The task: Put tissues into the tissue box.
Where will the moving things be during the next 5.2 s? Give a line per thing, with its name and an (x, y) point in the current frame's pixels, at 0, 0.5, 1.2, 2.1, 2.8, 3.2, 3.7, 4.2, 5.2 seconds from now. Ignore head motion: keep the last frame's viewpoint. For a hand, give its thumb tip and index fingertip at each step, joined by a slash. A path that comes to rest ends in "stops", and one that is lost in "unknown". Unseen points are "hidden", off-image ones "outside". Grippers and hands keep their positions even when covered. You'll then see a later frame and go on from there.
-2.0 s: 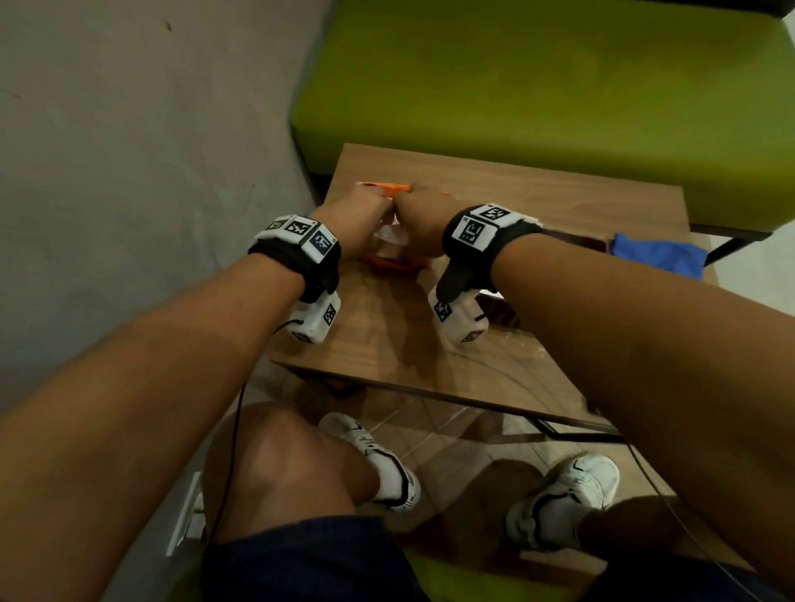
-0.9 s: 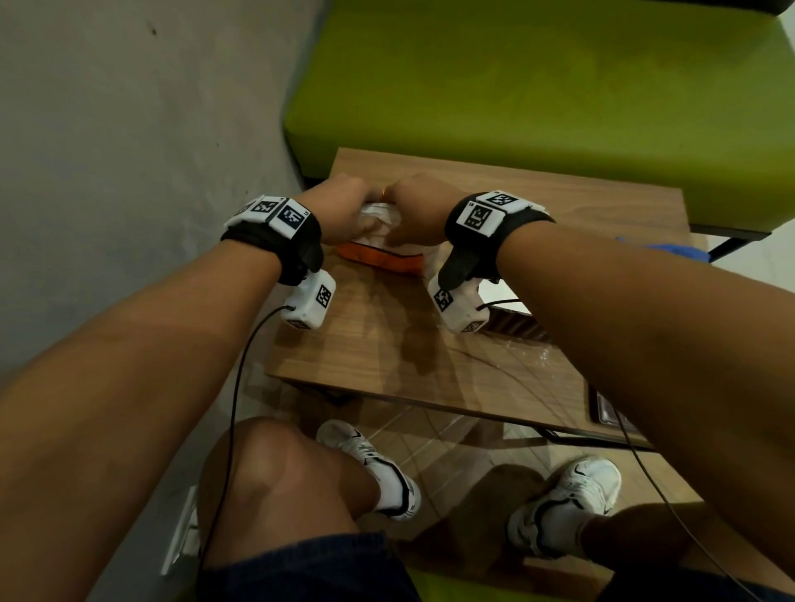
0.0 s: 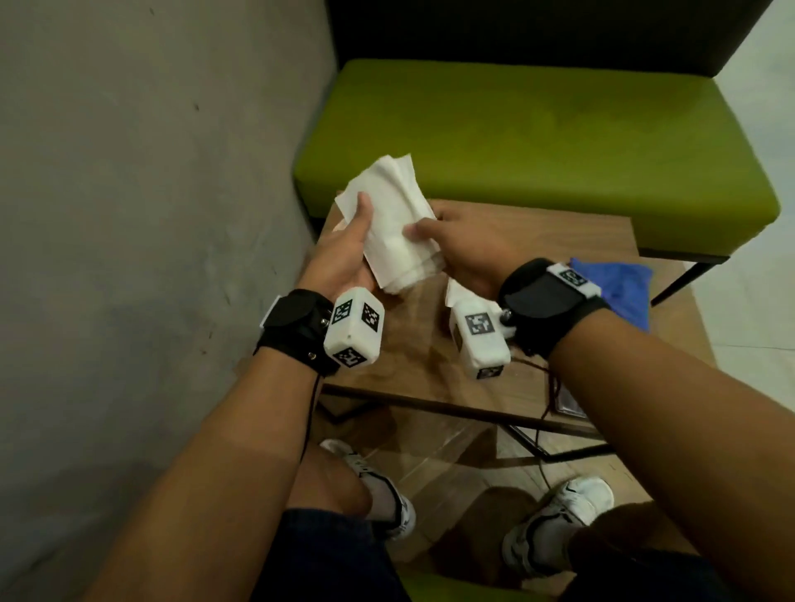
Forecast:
stack of white tissues: (390, 223) (470, 278) (503, 287) (504, 283) (490, 282) (479, 242) (476, 245) (479, 265) (484, 310)
left hand: (373, 194)/(384, 214) (462, 261)/(464, 258) (476, 263)/(478, 259) (491, 255)/(502, 266) (495, 244)/(478, 263) (457, 246)/(487, 248) (450, 245)/(484, 246) (459, 258)/(468, 249) (496, 288)/(501, 272)
right hand: (408, 232)/(399, 226) (485, 254)/(475, 257) (524, 269)/(502, 268) (520, 262)/(495, 259) (500, 266)/(504, 256) (477, 283)/(496, 274) (497, 274)/(504, 281) (531, 244)/(528, 237) (495, 274)/(496, 288)

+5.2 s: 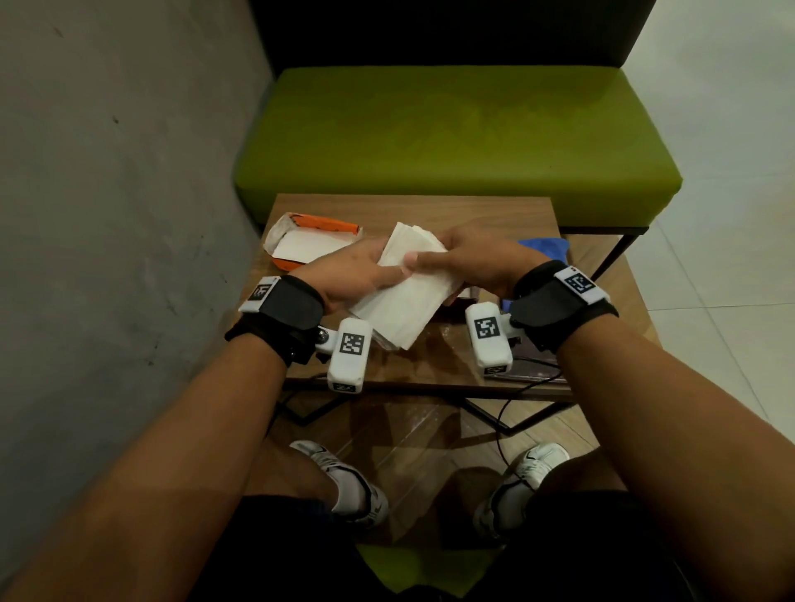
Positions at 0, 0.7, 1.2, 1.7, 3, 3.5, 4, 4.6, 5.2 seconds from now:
stack of white tissues: (405, 288) (408, 253) (411, 247) (410, 264) (416, 259) (423, 246) (426, 253) (427, 265) (428, 274)
left hand: (413, 266)/(419, 253) (380, 227)/(390, 234) (376, 222)/(395, 241) (396, 221)/(402, 228) (372, 222)/(374, 245) (397, 238)/(391, 238) (391, 240)/(384, 249) (401, 249)/(392, 229) (404, 280)/(400, 254)
right hand: (407, 253)/(414, 266) (429, 222)/(422, 232) (427, 254)/(428, 234) (427, 221)/(413, 230) (467, 223)/(456, 241) (476, 208)/(463, 230) (469, 239)/(474, 234) (469, 249)/(467, 243) (463, 249)/(459, 240)

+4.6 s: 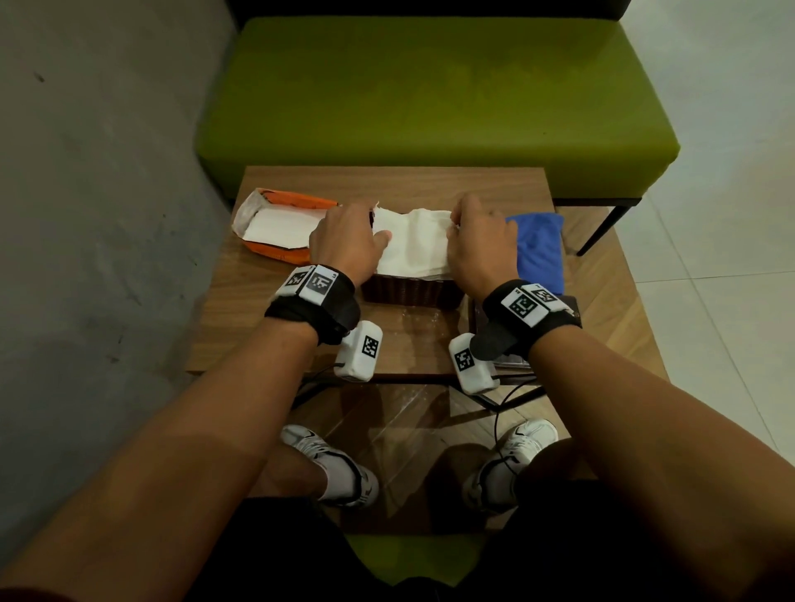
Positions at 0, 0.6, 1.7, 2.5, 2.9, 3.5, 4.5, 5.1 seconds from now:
stack of white tissues: (414, 242) (414, 251) (413, 256) (423, 273) (427, 282) (427, 282) (427, 282) hidden
stack of white tissues: (281, 227) (281, 227) (281, 227) (281, 227) (271, 239) (261, 212) (378, 219) (426, 248)
orange plastic tissue packet: (281, 226) (281, 226) (281, 226) (281, 233) (289, 240) (279, 237) (273, 227) (273, 227)
left hand: (386, 229)/(375, 207) (390, 263)/(384, 234) (389, 258)/(375, 239) (275, 259)/(291, 231) (274, 238)/(285, 226) (266, 233)/(267, 191) (373, 202)/(379, 199) (370, 206)/(379, 231)
right hand: (460, 228)/(458, 221) (453, 229)/(449, 218) (457, 242)/(449, 248) (291, 248)/(294, 233) (280, 243)/(296, 223) (295, 220)/(298, 219) (376, 191)/(384, 197) (447, 208)/(438, 223)

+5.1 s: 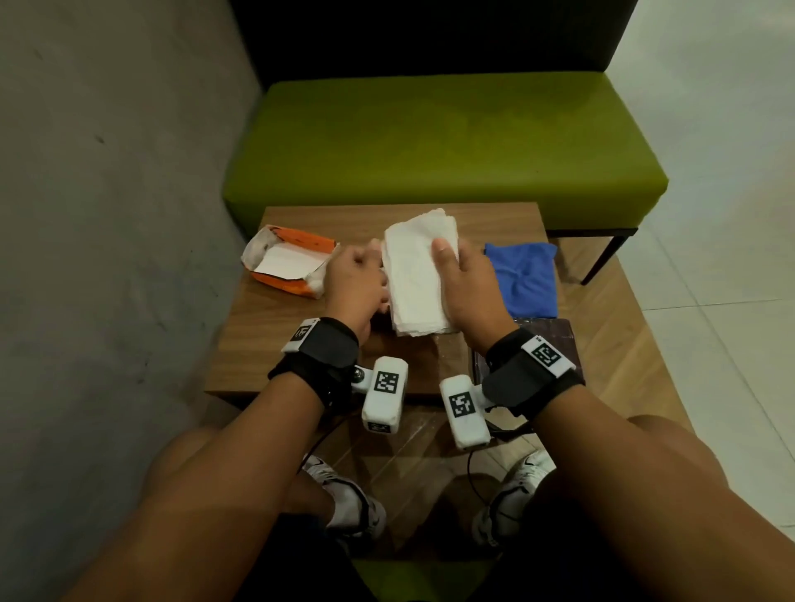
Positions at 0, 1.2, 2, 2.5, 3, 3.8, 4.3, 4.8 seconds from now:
stack of white tissues: (420, 273) (406, 283) (408, 285) (416, 271) (412, 276) (374, 258) stops
left hand: (372, 239)/(381, 260) (384, 253)/(384, 258) (418, 270)/(415, 266) (395, 268)/(379, 266) (387, 281)/(380, 257) (358, 244)/(348, 246) (303, 275)/(289, 272) (294, 272)/(287, 267)
right hand: (439, 238)/(433, 252) (437, 245)/(450, 264) (431, 228)/(440, 252) (452, 258)/(460, 259) (462, 264)/(461, 255) (425, 240)/(424, 249) (297, 257)/(303, 251) (303, 264)/(301, 264)

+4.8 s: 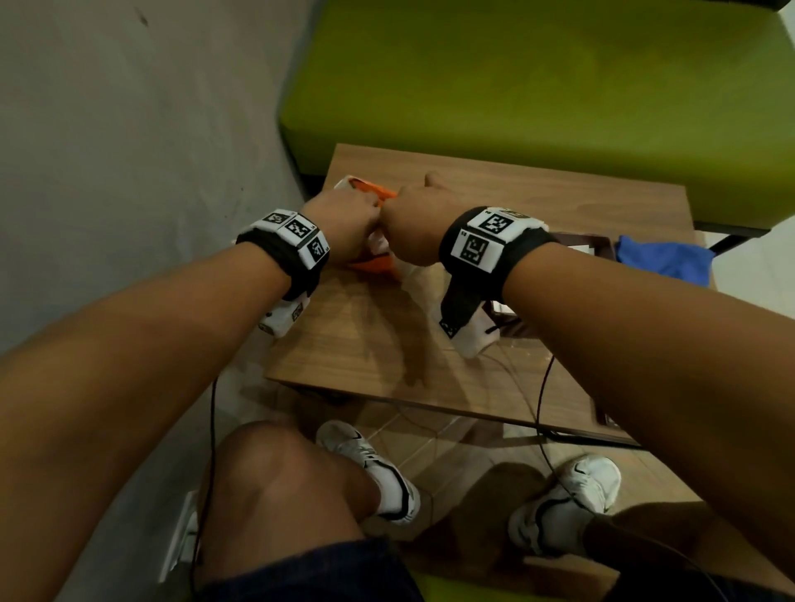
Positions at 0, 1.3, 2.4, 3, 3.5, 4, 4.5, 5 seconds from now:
stack of white tissues: (378, 242) (396, 160) (616, 314) (598, 328) (600, 350) (600, 336) (628, 299) (583, 319)
left hand: (377, 240)/(368, 230) (377, 158)/(369, 143) (553, 266)/(543, 255) (551, 309)/(539, 267) (533, 293)/(536, 279) (533, 283)/(537, 263) (556, 253)/(558, 265) (534, 265)/(555, 259)
right hand: (399, 236)/(403, 238) (421, 163)/(424, 162) (628, 275)/(622, 274) (613, 260)/(615, 272) (606, 245)/(619, 255) (604, 243)/(566, 271) (564, 266)/(570, 274) (590, 268)/(571, 270)

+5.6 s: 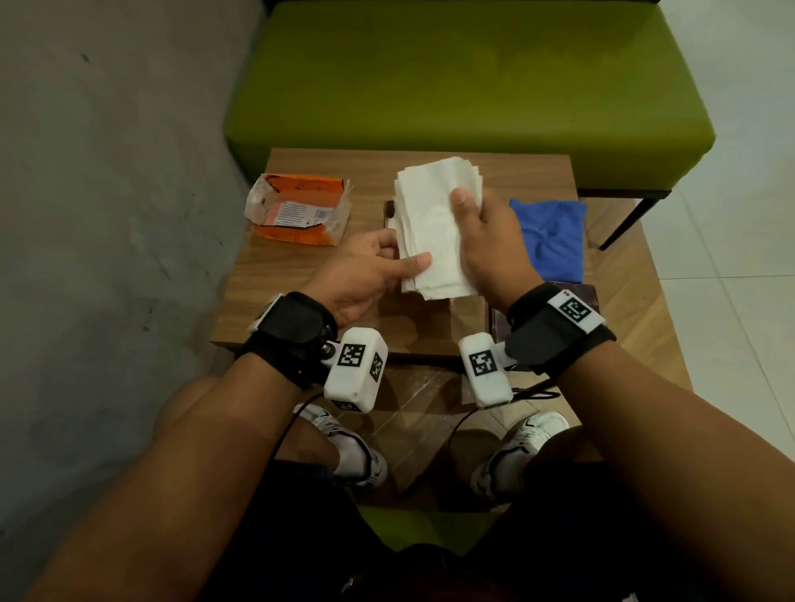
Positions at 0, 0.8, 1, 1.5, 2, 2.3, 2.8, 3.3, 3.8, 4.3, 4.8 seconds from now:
stack of white tissues: (439, 228) (430, 226) (426, 220) (433, 219) (432, 232) (431, 238) (439, 257) (432, 218) (435, 216) (435, 223) (441, 228)
left hand: (423, 263)/(424, 247) (403, 213)/(409, 204) (392, 192)/(398, 201) (393, 178)/(395, 198) (422, 196)/(435, 201) (426, 195)/(434, 197) (428, 191)/(423, 206) (406, 190)/(419, 198) (402, 195)/(401, 204) (412, 214)/(395, 222) (420, 229)/(416, 210)
right hand: (457, 187)/(453, 203) (458, 182)/(449, 195) (480, 181)/(476, 196) (475, 178)/(473, 185) (457, 166)/(448, 179) (467, 162)/(444, 187) (428, 223)/(430, 230) (492, 175)/(450, 194) (478, 190)/(471, 193) (472, 203)/(476, 197) (483, 198)/(486, 183)

